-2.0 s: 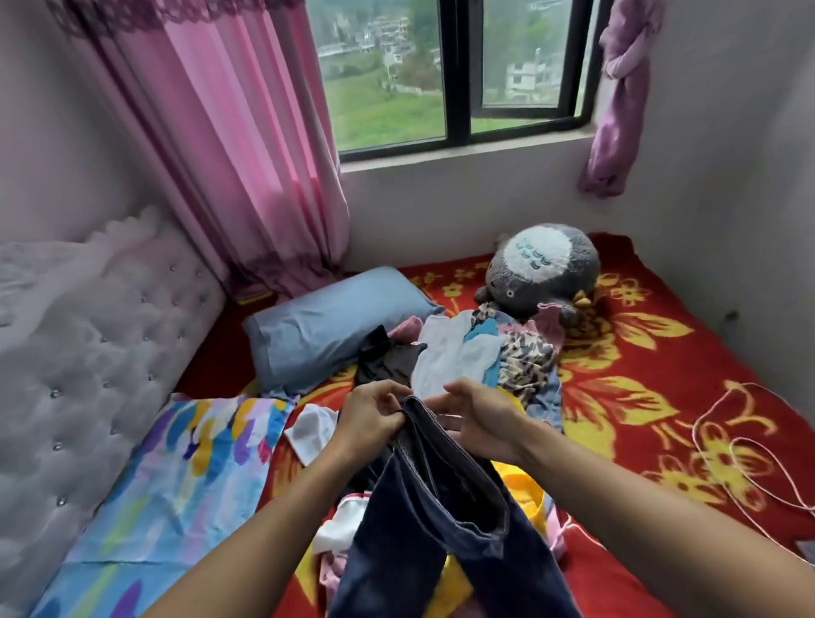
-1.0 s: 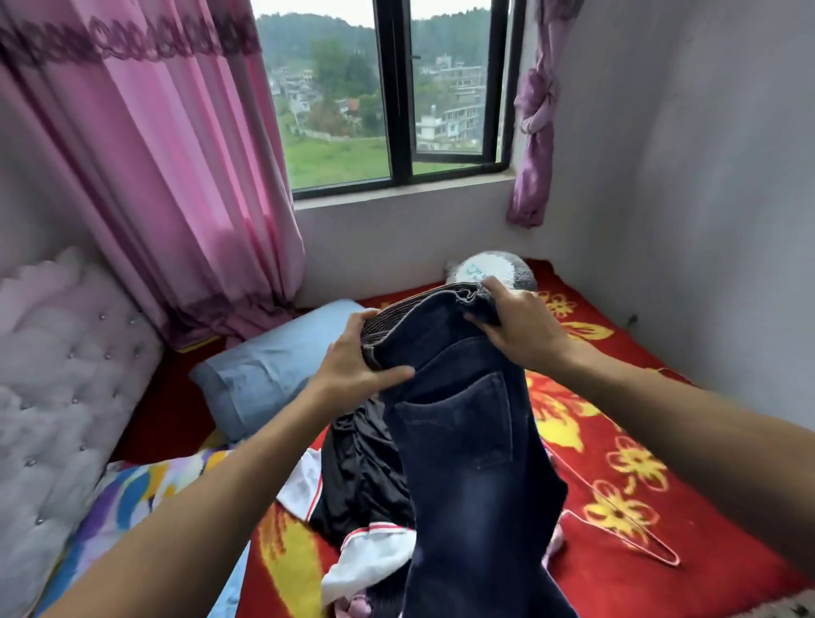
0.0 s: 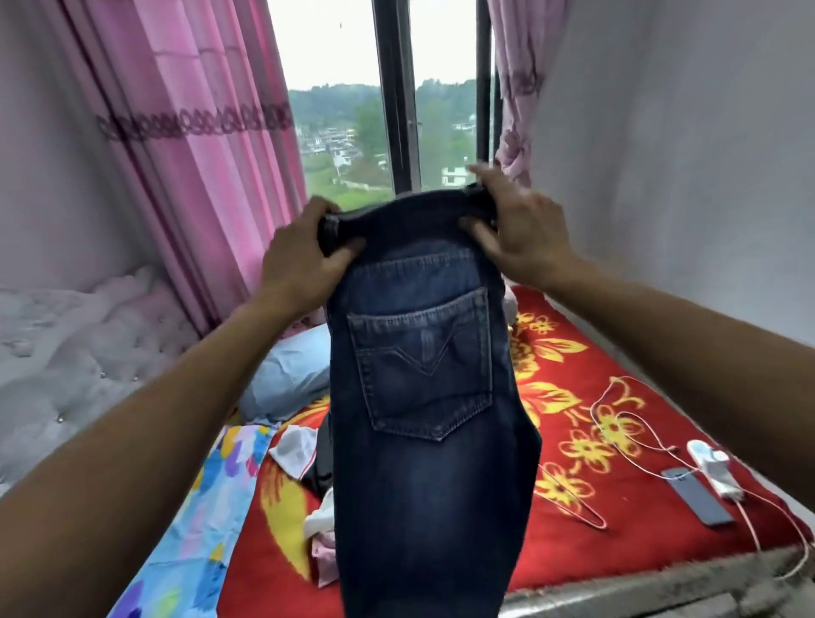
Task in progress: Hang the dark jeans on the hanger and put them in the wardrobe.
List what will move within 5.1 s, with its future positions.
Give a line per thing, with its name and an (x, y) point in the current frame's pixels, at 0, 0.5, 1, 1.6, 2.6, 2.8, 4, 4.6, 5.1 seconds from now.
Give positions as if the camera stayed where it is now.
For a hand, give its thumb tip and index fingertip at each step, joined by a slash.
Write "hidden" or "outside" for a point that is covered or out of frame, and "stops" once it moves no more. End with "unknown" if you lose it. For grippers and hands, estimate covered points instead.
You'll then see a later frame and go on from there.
dark blue jeans: (430, 414) (412, 423) (419, 439) (423, 428) (417, 438) (418, 442) (393, 453) (427, 455) outside
pink wire hanger: (564, 497) (564, 497) (515, 477) (484, 395) (420, 432) (424, 444) (389, 470) (358, 403) outside
left hand: (364, 240)/(341, 218) (388, 373)/(383, 363) (403, 391)/(400, 389) (407, 394)/(408, 388) (371, 407)/(360, 405) (400, 410)/(394, 403) (325, 426)/(324, 426) (257, 570)/(255, 576) unknown
right hand: (465, 215)/(471, 161) (451, 359)/(446, 351) (499, 434)/(498, 431) (480, 377)/(481, 380) (427, 410)/(426, 414) (427, 417)/(427, 421) (383, 433)/(386, 439) (333, 382)/(343, 390) unknown

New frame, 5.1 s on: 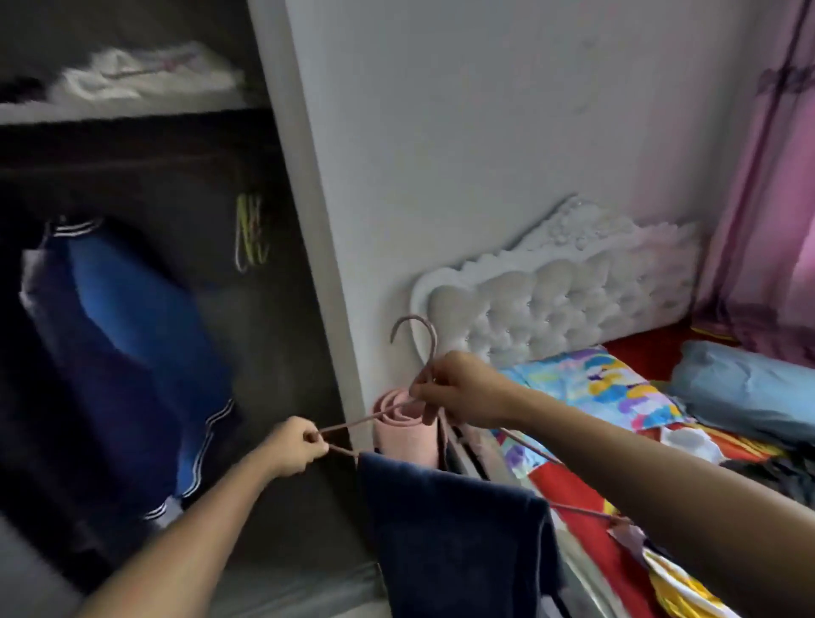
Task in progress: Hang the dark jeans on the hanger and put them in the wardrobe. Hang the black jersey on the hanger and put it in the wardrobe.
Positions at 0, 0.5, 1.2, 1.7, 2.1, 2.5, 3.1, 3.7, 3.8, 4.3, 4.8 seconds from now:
dark blue jeans: (461, 538) (102, 525) (100, 322) (72, 281) (66, 290) (66, 290) (66, 290) hidden hidden hidden hidden
pink wire hanger: (446, 440) (178, 414) (117, 244) (94, 228) (90, 244) (90, 244) (90, 244) hidden hidden hidden hidden
pink wire hanger: (246, 236) (246, 236) (246, 236) (246, 236) (246, 236) (247, 229) (208, 246) (355, 415) (399, 478) outside outside
left hand: (325, 448)/(321, 457) outside (5, 277)/(6, 273) (0, 233)/(3, 228) (74, 208)/(79, 206) (126, 231)/(130, 231) (132, 241)/(135, 240) (262, 345)/(269, 342) (302, 383)/(306, 379) (490, 522)/(482, 516) (692, 524)/(676, 520)
right hand: (419, 390)/(420, 402) (157, 349)/(159, 362) (109, 199)/(115, 203) (90, 202)/(93, 201) (143, 191)/(153, 190) (235, 204)/(238, 191) (191, 220)/(200, 219) (320, 383)/(340, 389) (372, 428)/(388, 433) outside outside

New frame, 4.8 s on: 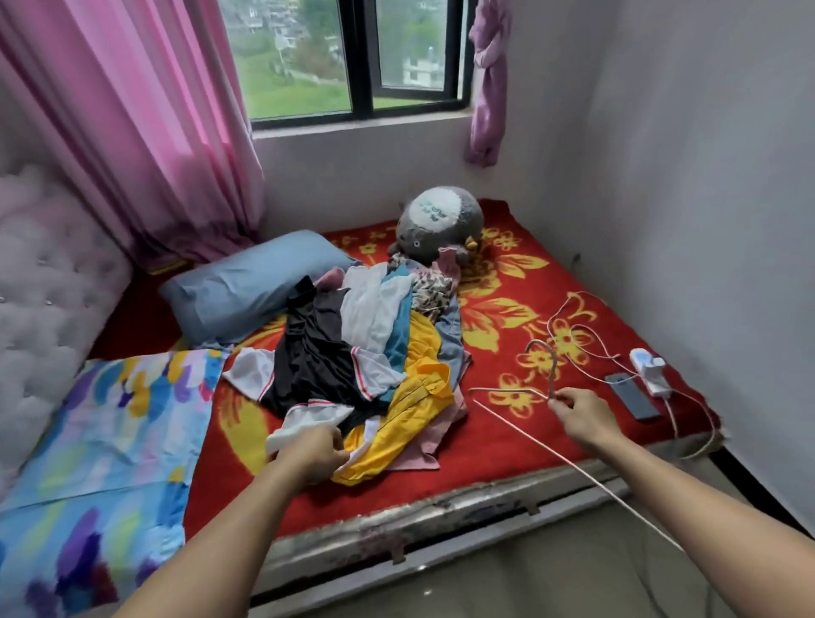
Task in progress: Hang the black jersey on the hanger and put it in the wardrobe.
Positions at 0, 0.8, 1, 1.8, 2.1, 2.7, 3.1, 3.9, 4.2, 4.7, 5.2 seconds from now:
black number 23 jersey: (312, 357) (312, 357) (312, 357) (316, 360) (313, 351) (336, 331) (372, 351) (388, 431) (386, 422) (396, 437) (397, 429)
pink wire hanger: (567, 433) (475, 330) (471, 355) (474, 358) (474, 358) (474, 358) (474, 358) (474, 358) (474, 358) (465, 352) (455, 326)
left hand: (346, 454)/(337, 464) (389, 378)/(390, 380) (382, 397)/(381, 401) (319, 410)/(315, 398) (320, 395)/(321, 396) (279, 355)/(281, 357) (246, 278)/(248, 277) (308, 355)/(316, 342) (331, 353)/(329, 355) (351, 361)/(350, 370) (349, 358)/(352, 364)
right hand: (548, 402)/(547, 402) (480, 327)/(476, 329) (465, 365)/(461, 365) (356, 403)/(356, 400) (366, 368)/(370, 378) (396, 307)/(391, 317) (440, 239)/(434, 246) (434, 335)/(445, 341) (442, 352)/(446, 357) (461, 360)/(457, 364) (441, 309)/(444, 317)

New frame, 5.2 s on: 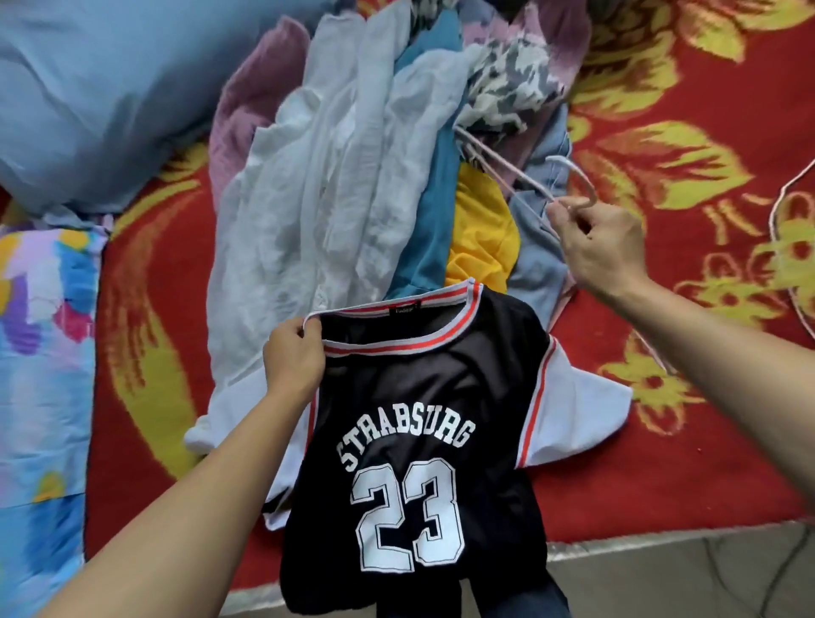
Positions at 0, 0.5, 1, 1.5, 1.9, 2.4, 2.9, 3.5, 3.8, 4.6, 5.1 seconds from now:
black number 23 jersey: (414, 465) (416, 463) (415, 466) (417, 476) (417, 473) (411, 468) (416, 471) (426, 456) (413, 422) outside outside
pink wire hanger: (567, 229) (475, 281) (382, 319) (340, 373) (294, 362) (314, 361) (369, 340) (345, 306) hidden hidden hidden
left hand: (309, 318)/(312, 345) (314, 304)/(325, 327) (297, 318)/(301, 351) (323, 344)/(318, 375) (266, 334)/(262, 376) (311, 357)/(308, 366) (233, 394)/(262, 386) (165, 382)/(152, 397) unknown
right hand: (555, 203)/(553, 218) (458, 257)/(483, 271) (432, 294)/(443, 304) (441, 337)/(461, 354) (511, 337)/(503, 336) (433, 312)/(434, 296) (411, 323)/(425, 322) (447, 287)/(508, 330) unknown

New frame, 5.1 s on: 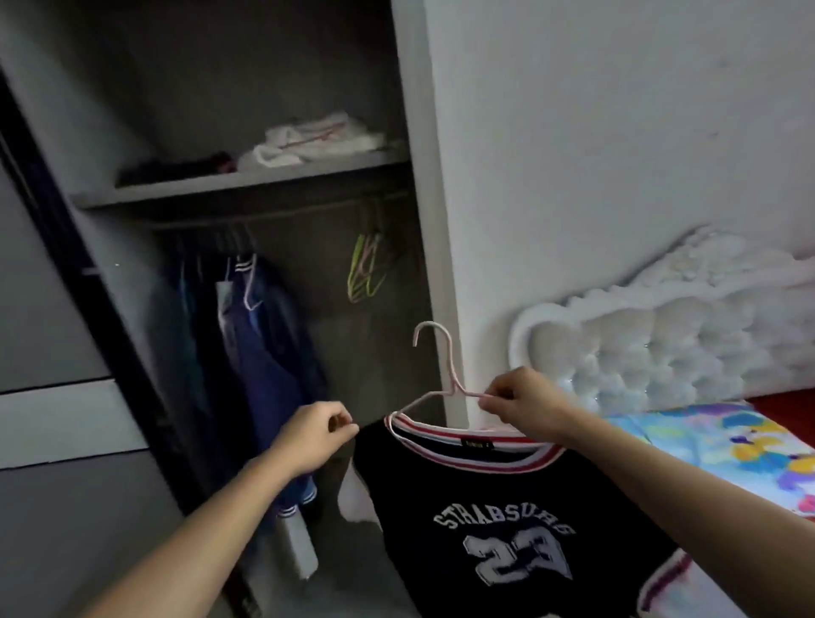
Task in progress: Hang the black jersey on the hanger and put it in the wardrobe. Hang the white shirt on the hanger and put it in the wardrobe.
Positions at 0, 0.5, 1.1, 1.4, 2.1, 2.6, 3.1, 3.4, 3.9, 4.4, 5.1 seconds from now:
black number 23 jersey: (516, 535) (387, 458) (337, 353) (334, 357) (300, 359) (300, 359) (300, 359) hidden hidden hidden hidden
pink wire hanger: (456, 401) (334, 312) (285, 239) (277, 255) (253, 250) (253, 250) hidden hidden hidden hidden hidden
green wire hanger: (359, 265) (359, 265) (359, 265) (359, 265) (361, 257) (322, 252) (436, 378) (671, 522) outside outside outside
left hand: (356, 429)/(350, 432) (185, 434)/(179, 437) (218, 310)/(215, 312) (215, 287)/(215, 285) (270, 268)/(269, 267) (264, 272)/(263, 273) (367, 376)/(373, 374) (469, 477)/(478, 469) (734, 564)/(737, 556) outside outside
right hand: (481, 401)/(492, 415) (353, 310)/(344, 315) (284, 230)/(275, 232) (279, 250)/(275, 254) (361, 237)/(369, 236) (327, 227)/(335, 223) (413, 338)/(427, 343) (634, 485)/(657, 507) outside outside outside

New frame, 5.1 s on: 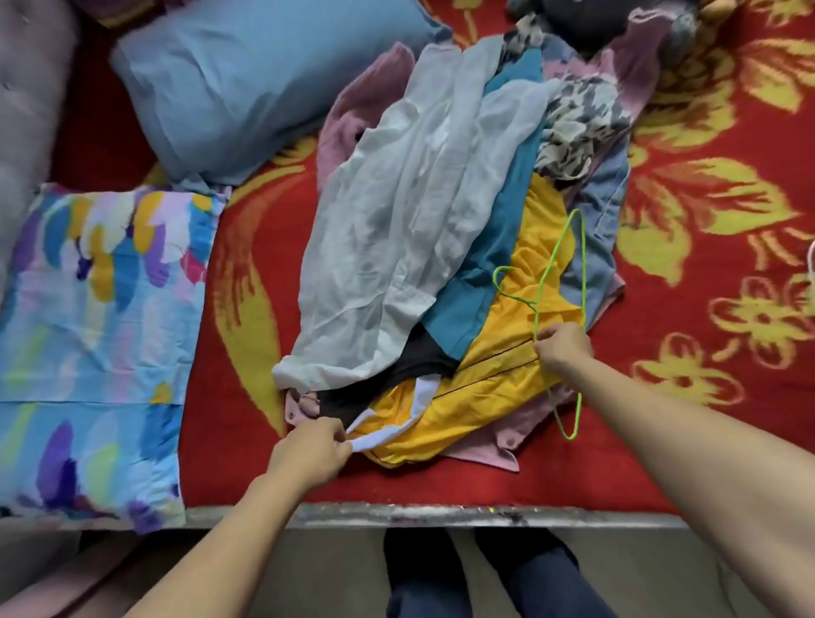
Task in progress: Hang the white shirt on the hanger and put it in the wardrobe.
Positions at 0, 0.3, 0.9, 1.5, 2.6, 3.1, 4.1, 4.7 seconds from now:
green wire hanger: (558, 319) (567, 325) (567, 325) (567, 325) (567, 325) (562, 317) (554, 303) (486, 173)
white shirt: (401, 223) (401, 223) (385, 237) (430, 220) (383, 532) (320, 614) (489, 460) (470, 443)
left hand: (348, 439)/(345, 440) (316, 397)/(320, 387) (337, 333)/(351, 321) (502, 337)/(503, 339) unknown
right hand: (535, 346)/(535, 341) (425, 331)/(426, 336) (445, 347)/(448, 359) (554, 411)/(558, 428) unknown

